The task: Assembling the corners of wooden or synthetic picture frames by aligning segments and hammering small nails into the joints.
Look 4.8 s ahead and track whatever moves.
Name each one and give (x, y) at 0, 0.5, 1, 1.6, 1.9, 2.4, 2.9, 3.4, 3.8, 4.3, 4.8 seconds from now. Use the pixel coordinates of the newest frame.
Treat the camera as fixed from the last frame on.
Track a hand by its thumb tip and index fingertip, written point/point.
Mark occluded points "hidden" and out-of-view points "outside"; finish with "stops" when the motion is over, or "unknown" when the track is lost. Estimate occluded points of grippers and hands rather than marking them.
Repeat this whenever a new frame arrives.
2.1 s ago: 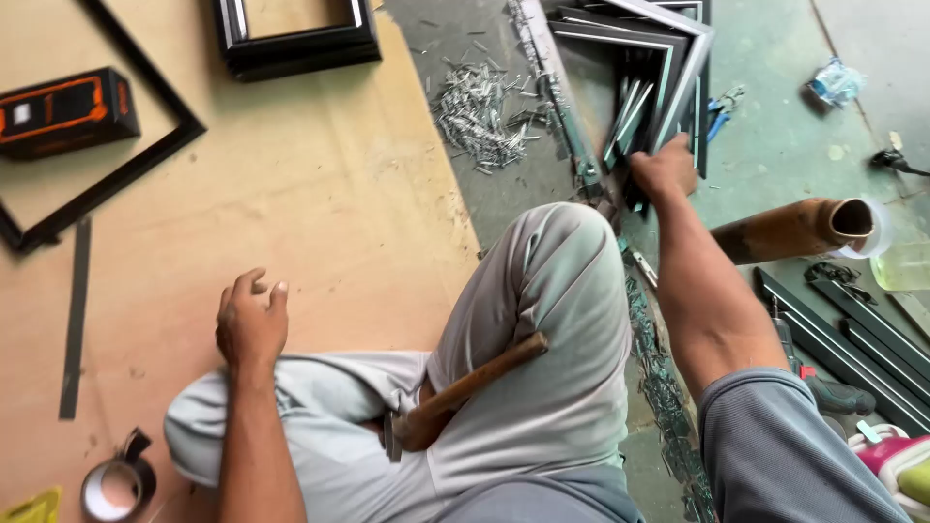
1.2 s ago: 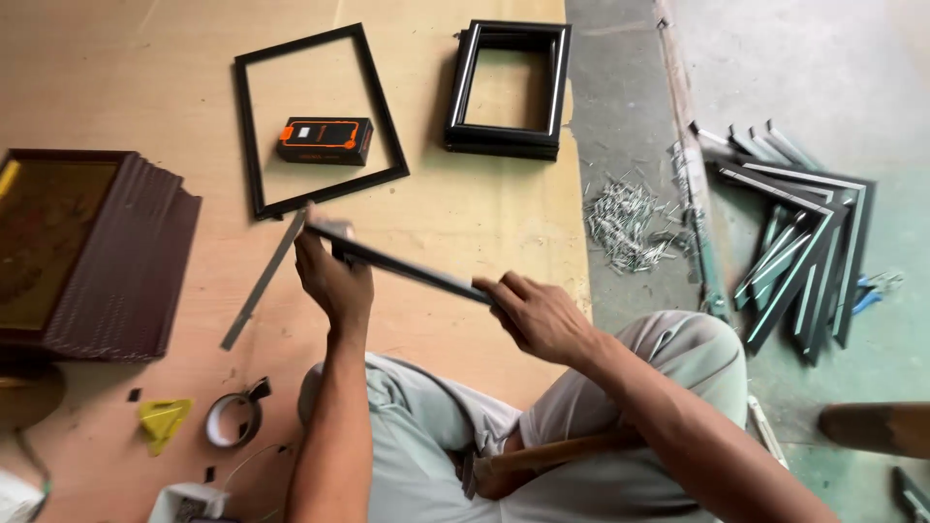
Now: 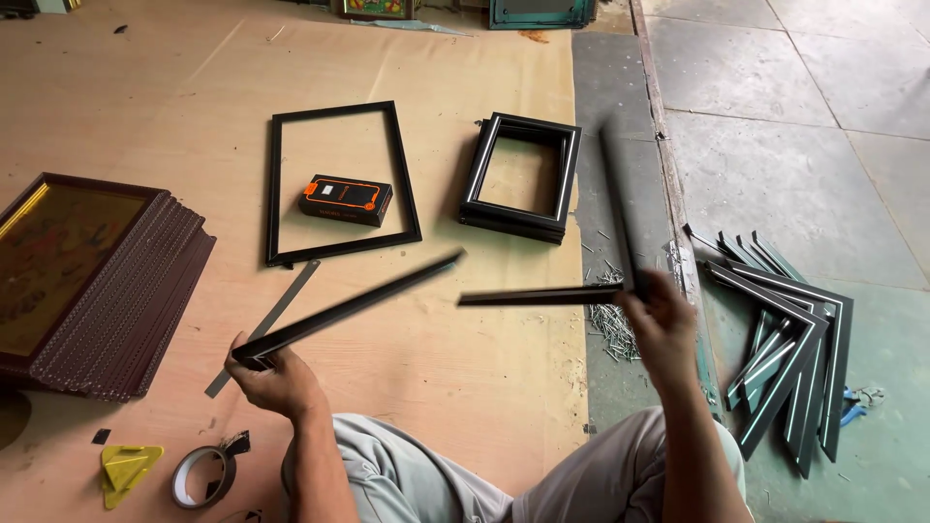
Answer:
black L-shaped frame half: (352, 305) (377, 287) (418, 314) (425, 339) (429, 337) (431, 338) (435, 336) (435, 303) (435, 301) (441, 303) (426, 302)
black L-shaped frame half: (545, 296) (482, 332) (451, 376) (441, 369) (437, 369) (438, 359) (437, 359) (428, 344) stops
left hand: (267, 333)/(247, 335) (290, 326)/(302, 333) (304, 323)/(325, 344) (302, 336)/(325, 346) (307, 335)/(330, 345) (305, 337)/(329, 344) (313, 333)/(335, 337) (338, 303)/(325, 281) (334, 300)/(323, 281) (328, 299)/(329, 283) (340, 287)/(336, 282)
right hand: (625, 296)/(634, 270) (548, 346)/(557, 341) (531, 367)/(535, 363) (539, 344)/(542, 328) (538, 348)/(537, 326) (539, 345)/(538, 327) (538, 345)/(539, 334) (545, 313)/(541, 307) (543, 312)/(540, 309) (544, 318)/(544, 313) (539, 321)/(535, 314)

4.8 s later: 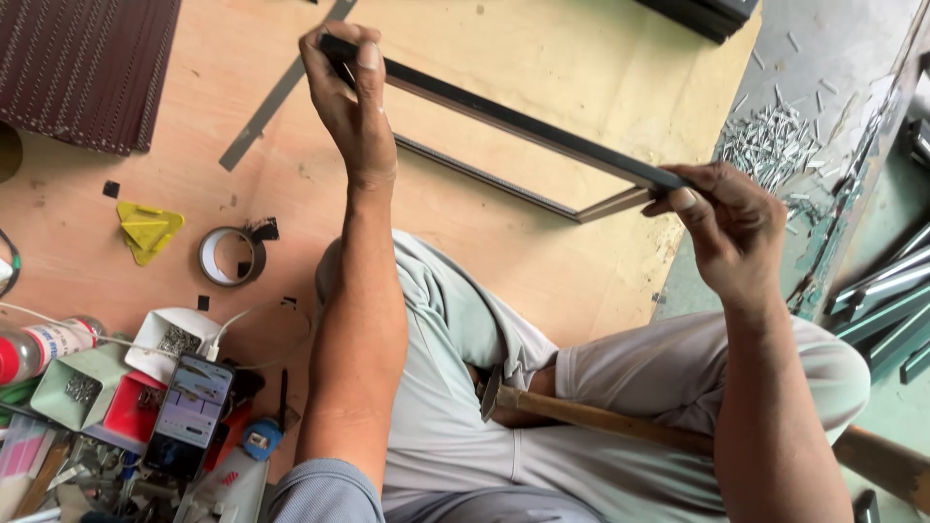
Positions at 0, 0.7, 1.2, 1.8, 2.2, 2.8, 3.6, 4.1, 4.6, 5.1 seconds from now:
left hand: (366, 51)/(359, 37) (369, 47)/(357, 27) (365, 50)/(351, 37) (417, 68)/(398, 26) (650, 188)/(656, 154) (644, 182)/(658, 161) (649, 186)/(657, 165) (641, 216)/(638, 158) (679, 194)/(611, 164) (668, 200)/(611, 172)
right hand: (673, 190)/(664, 173) (679, 187)/(666, 179) (678, 188)/(666, 177) (680, 181)/(666, 169) (678, 180)/(656, 170) (683, 174)/(669, 154) (684, 168)/(662, 161) (673, 174)/(671, 150) (677, 172)/(670, 148) (640, 197)/(667, 181)

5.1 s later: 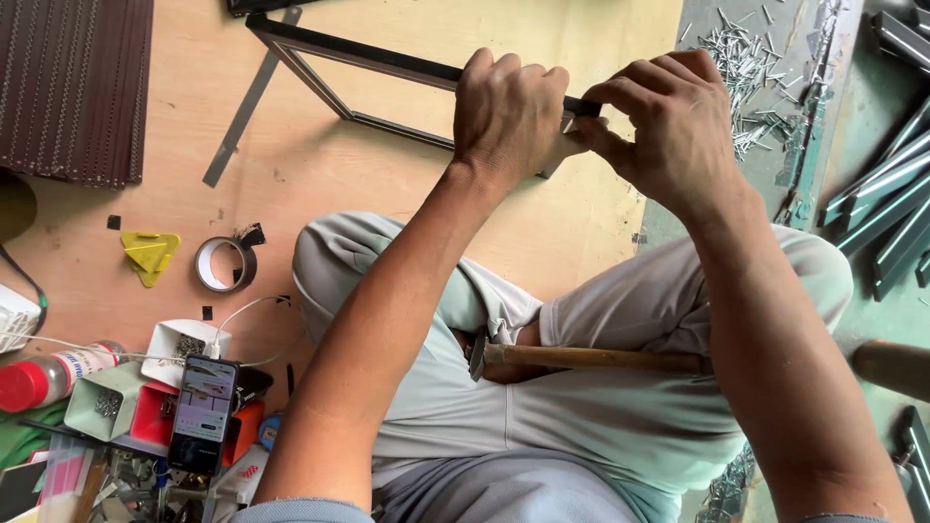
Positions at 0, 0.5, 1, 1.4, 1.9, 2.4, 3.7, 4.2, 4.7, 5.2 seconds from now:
black L-shaped frame half: (418, 67) (421, 68) (417, 71) (421, 74) (422, 75) (429, 74) (441, 79) (435, 77) stops
wooden-handled hammer: (584, 357) (584, 357) (584, 357) (584, 357) (584, 357) (584, 357) (584, 357) (584, 357) (587, 362) (761, 143)
small steel nail: hidden hidden hidden hidden hidden (657, 51) hidden (602, 105) stops
left hand: (606, 129)/(543, 111) (605, 132)/(549, 110) (612, 120)/(544, 118) (608, 113)/(544, 118) (615, 120)/(546, 118) (611, 122)/(545, 119) (619, 112)/(548, 113) (608, 117)/(546, 108) stops
right hand: (572, 129)/(597, 108) (583, 124)/(598, 118) (731, 76)/(750, 55) (723, 115)/(739, 91) (749, 78)/(760, 82) (680, 46)/(676, 43) (603, 99)/(600, 106) (622, 204)/(639, 180) (581, 370)/(567, 347) (823, 237)/(812, 222)

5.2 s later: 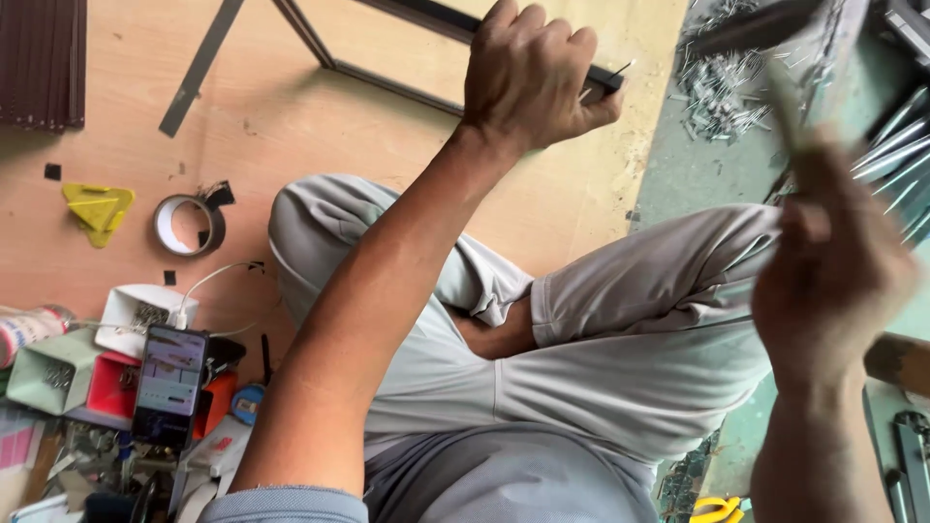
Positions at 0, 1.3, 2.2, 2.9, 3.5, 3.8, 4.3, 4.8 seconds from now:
black L-shaped frame half: (439, 17) hidden (432, 10) (412, 18) (414, 23) (413, 17) (415, 12) (403, 9)
black L-shaped frame half: (429, 99) hidden (421, 98) (410, 63) (420, 62) stops
wooden-handled hammer: (792, 123) (708, 110) (540, 340) (541, 317) (542, 296) stops
small steel nail: (623, 68) hidden (610, 78) (598, 82) (608, 82) (608, 76) (619, 76) (608, 74)
right hand: (842, 225)/(832, 209) (759, 191)/(743, 141) (577, 332)/(568, 302) (694, 99)/(726, 72) (733, 81)/(744, 82) (751, 66)/(757, 66) (775, 37)/(778, 21) outside

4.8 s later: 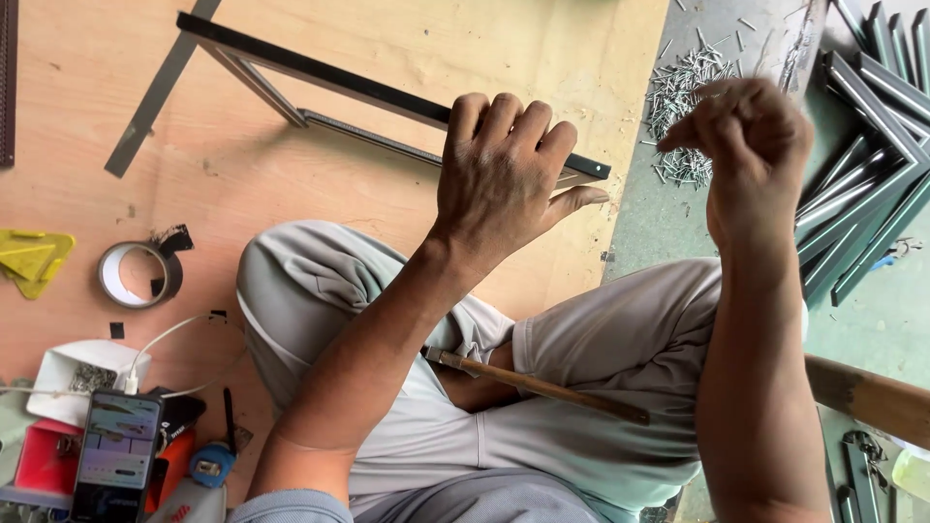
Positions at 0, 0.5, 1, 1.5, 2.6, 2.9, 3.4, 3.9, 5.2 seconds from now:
black L-shaped frame half: (389, 97) (388, 101) (388, 97) (398, 90) (400, 90) (397, 85) (581, 124) (419, 96) hidden
black L-shaped frame half: (404, 148) (399, 151) (395, 150) (390, 140) (405, 168) (404, 172) (400, 145) (397, 170) hidden
wooden-handled hammer: (535, 384) (535, 384) (535, 384) (535, 384) (578, 374) (754, 250) (771, 249) (788, 247) (541, 395)
small steel nail: (599, 169) (596, 169) hidden hidden (586, 152) (585, 150) (597, 132) hidden hidden
small steel nail: (661, 151) (653, 123) (599, 158) hidden (594, 138) (591, 137) (603, 122) (588, 156) hidden
left hand: (607, 203)/(551, 144) (616, 187)/(549, 137) (611, 179)/(551, 138) (617, 172)/(551, 139) (607, 182)/(526, 156) (612, 166)/(534, 144) (612, 159)/(547, 139) (605, 169)/(541, 157) unknown
right hand: (711, 96)/(706, 97) (663, 129)/(664, 123) (611, 151)/(619, 159) (600, 147)/(604, 155) (573, 382)/(564, 363) (760, 297)/(762, 262) (777, 289)/(762, 282) (734, 265)/(722, 240) (677, 251)/(735, 202)

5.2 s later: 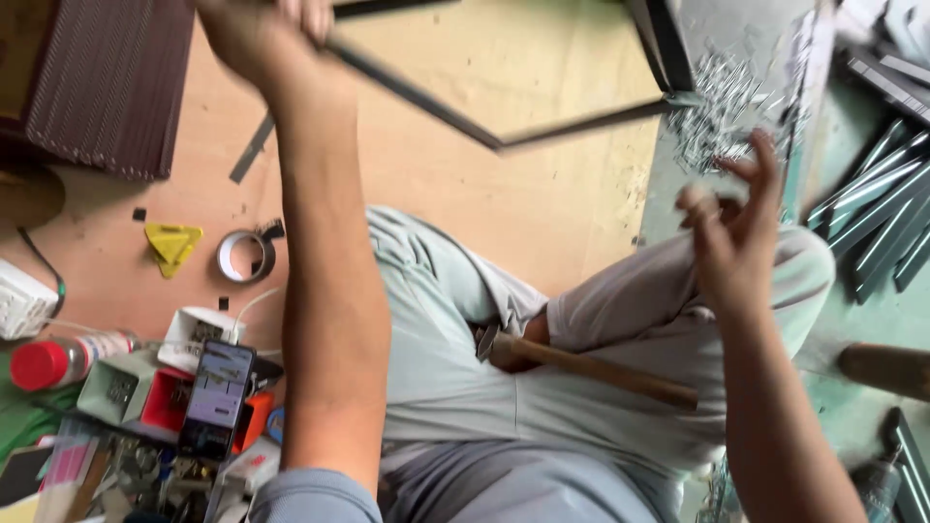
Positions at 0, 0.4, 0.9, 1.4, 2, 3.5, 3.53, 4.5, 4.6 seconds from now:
black L-shaped frame half: hidden (418, 173) (403, 134) (425, 143) (423, 139) (427, 142) (427, 142) (434, 133) (433, 126)
black L-shaped frame half: hidden (448, 46) (413, 62) (431, 77) (426, 75) (434, 75) (434, 75) (421, 79) (412, 76)
right hand: (685, 199)/(736, 151) (610, 96)/(610, 99) (571, 107)/(579, 97) (593, 104)/(579, 88) (593, 98)/(575, 87) (574, 125)/(586, 119) (574, 125)/(586, 120) unknown

